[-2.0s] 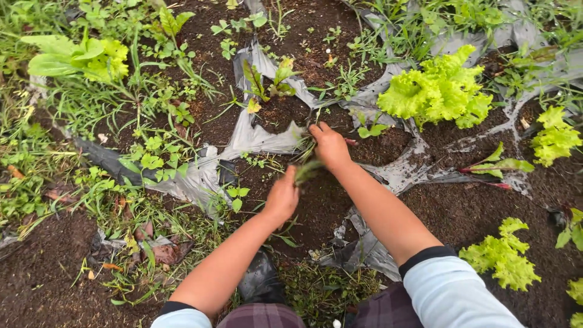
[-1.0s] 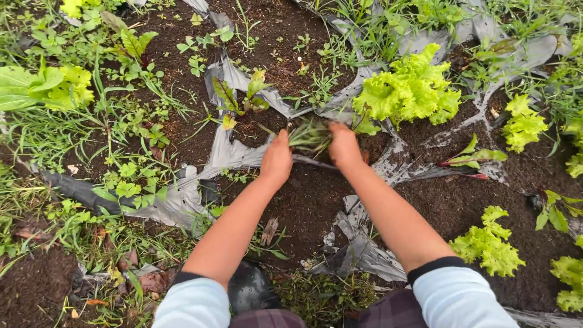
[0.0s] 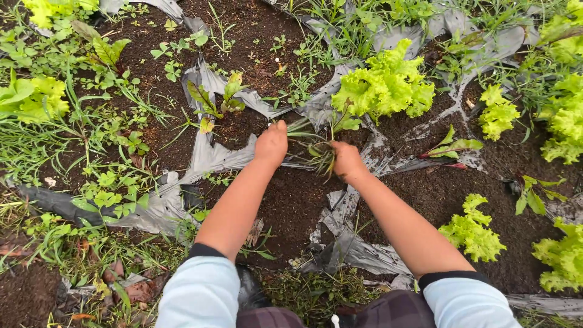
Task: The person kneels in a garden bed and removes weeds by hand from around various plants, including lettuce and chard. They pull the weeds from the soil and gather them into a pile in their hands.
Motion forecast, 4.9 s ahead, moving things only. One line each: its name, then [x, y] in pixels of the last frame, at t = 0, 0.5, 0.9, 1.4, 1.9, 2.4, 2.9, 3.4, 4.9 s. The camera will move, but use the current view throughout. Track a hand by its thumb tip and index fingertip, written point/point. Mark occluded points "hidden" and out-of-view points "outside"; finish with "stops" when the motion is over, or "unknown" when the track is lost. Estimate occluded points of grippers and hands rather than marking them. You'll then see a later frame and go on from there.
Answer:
bunch of long grass weeds: [299, 131] [283, 182] [309, 188] [311, 190] [316, 179] [409, 234] [440, 322] hidden hidden
clump of leafy weeds with roots: [324, 157] [309, 147] [350, 168] [359, 192] [360, 195] [418, 237] outside hidden hidden
left hand: [281, 130]/[280, 131] [268, 205]/[265, 182] [290, 185]/[295, 174] [293, 187]/[300, 173] [296, 177]/[295, 173] [405, 233]/[399, 226] [416, 323]/[431, 314] [423, 266]/[428, 271] [270, 121]/[275, 108]
right hand: [333, 156]/[327, 144] [320, 157]/[317, 146] [353, 176]/[353, 174] [363, 200]/[361, 188] [370, 207]/[360, 188] [411, 252]/[416, 224] outside outside/[450, 325] [305, 100]/[306, 95]

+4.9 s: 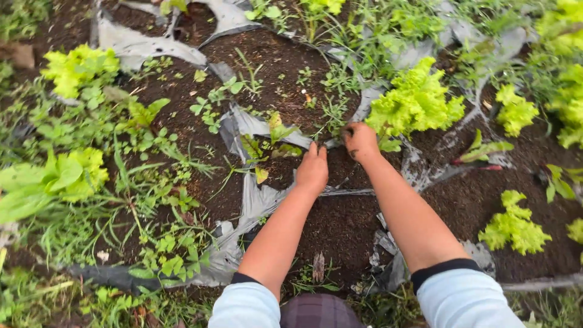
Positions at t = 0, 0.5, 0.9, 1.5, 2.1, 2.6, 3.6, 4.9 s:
bunch of small round-leaved weeds: hidden hidden [368, 121] [367, 123] [363, 122] [368, 122] [380, 121] [365, 112]
small tuft of narrow-leaved weeds: hidden hidden hidden hidden hidden hidden [342, 119] [318, 106]
left hand: [321, 164]/[322, 149] [325, 152]/[323, 140] [329, 135]/[324, 130] [326, 127]/[328, 128] [326, 133]/[322, 128] [306, 133]/[303, 129] [335, 118]/[334, 109] [308, 103]/[304, 99]
right hand: [346, 134]/[345, 129] [345, 136]/[344, 135] [374, 125]/[373, 115] [371, 123]/[369, 116] [363, 125]/[362, 117] [337, 132]/[332, 130] [384, 123]/[389, 109] [367, 111]/[370, 103]

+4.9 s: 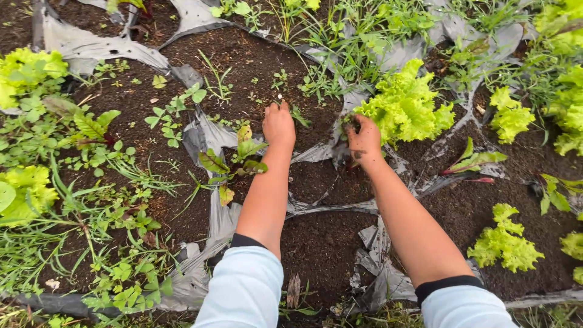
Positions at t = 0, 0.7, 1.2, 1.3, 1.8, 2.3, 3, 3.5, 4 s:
bunch of small round-leaved weeds: [348, 124] [341, 119] [336, 115] [330, 114] [298, 97] [318, 120] [317, 122] [316, 119] [290, 110]
small tuft of narrow-leaved weeds: [299, 116] [293, 139] [297, 129] [300, 134] [295, 150] [305, 105] [287, 101] [284, 119] [291, 151]
left hand: [287, 113]/[283, 108] [292, 144]/[288, 129] [285, 128]/[287, 122] [286, 126]/[292, 142] [295, 158]/[296, 144] [293, 94]/[290, 87] [273, 97]/[273, 82] [275, 129]/[277, 116] [273, 140]/[275, 139]
right hand: [349, 123]/[354, 115] [330, 107]/[332, 101] [337, 123]/[337, 110] [332, 119]/[333, 106] [310, 103]/[310, 92] [322, 127]/[325, 120] [316, 130]/[320, 123] [318, 127]/[323, 116] [295, 115]/[294, 104]

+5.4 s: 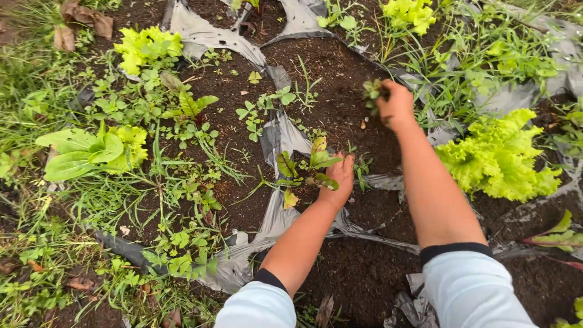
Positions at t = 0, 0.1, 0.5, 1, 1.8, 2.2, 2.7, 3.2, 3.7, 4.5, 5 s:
bunch of small round-leaved weeds: [373, 93] [382, 100] [370, 110] [383, 130] [376, 142] [375, 143] [377, 142] [398, 159] [385, 193] [379, 172] [385, 194]
small tuft of narrow-leaved weeds: [362, 169] [361, 170] [361, 171] [358, 165] [341, 104] [371, 116] [356, 145] [365, 172] [367, 220] [364, 227] [346, 213]
left hand: [352, 166]/[346, 153] [354, 166]/[348, 151] [354, 169]/[352, 152] [351, 165]/[348, 149] [333, 114]/[328, 101] [361, 124]/[359, 113] [347, 129]/[336, 132] [346, 177]/[349, 154] [349, 218]/[353, 199] [348, 228]/[351, 207] [332, 212]/[335, 205]
right hand: [380, 99]/[378, 88] [392, 106]/[388, 93] [377, 113]/[376, 104] [385, 138]/[389, 124] [383, 152]/[384, 138] [382, 156]/[386, 139] [380, 152]/[384, 138] [396, 176]/[395, 160] [391, 206]/[398, 184] [385, 181]/[389, 171] [388, 204]/[389, 195]

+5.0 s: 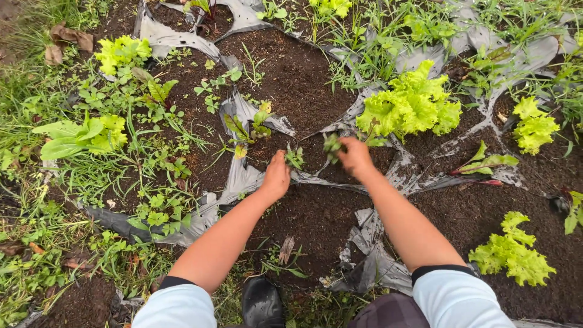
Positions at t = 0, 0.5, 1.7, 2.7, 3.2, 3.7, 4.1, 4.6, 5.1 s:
bunch of small round-leaved weeds: [332, 146] [348, 171] [336, 216] outside hidden hidden hidden hidden hidden
small tuft of narrow-leaved weeds: [294, 158] [310, 206] [330, 225] outside hidden hidden hidden hidden hidden
tiny weed sprigs: hidden [254, 196] [254, 196] [254, 196] [254, 196] [254, 196] [254, 196] [254, 196] [251, 185]
left hand: [280, 156]/[286, 155] [298, 210]/[301, 198] [316, 222]/[322, 209] outside/[442, 327] outside [425, 281]/[432, 278] [353, 220]/[356, 220] [236, 190]/[240, 187] [241, 186]/[247, 183]
right hand: [335, 154]/[336, 147] [356, 177]/[351, 164] [346, 213]/[336, 207] outside unknown

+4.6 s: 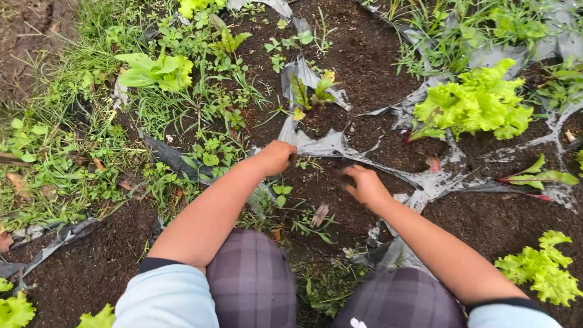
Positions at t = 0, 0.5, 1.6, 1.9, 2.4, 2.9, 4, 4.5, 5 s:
tiny weed sprigs: [307, 164] [305, 160] [300, 162] [299, 158] [299, 153] [292, 159] [294, 156] [288, 152] [295, 162]
small muddy weed clump: hidden hidden hidden hidden [339, 176] [327, 191] [326, 168] [327, 173] [318, 182]
left hand: [290, 162]/[293, 160] [294, 159]/[300, 157] [298, 157]/[300, 159] [304, 163]/[303, 165] [296, 158]/[301, 155] [289, 164]/[294, 157] [288, 158]/[294, 154] [282, 151]/[289, 146] [287, 166]/[290, 166]
right hand: [348, 187]/[344, 172] [326, 175]/[324, 168] [333, 180]/[332, 173] [332, 180]/[331, 168] [335, 182]/[334, 170] [330, 194]/[328, 184] [328, 174]/[329, 165] [327, 180]/[326, 170] [320, 187]/[318, 178]

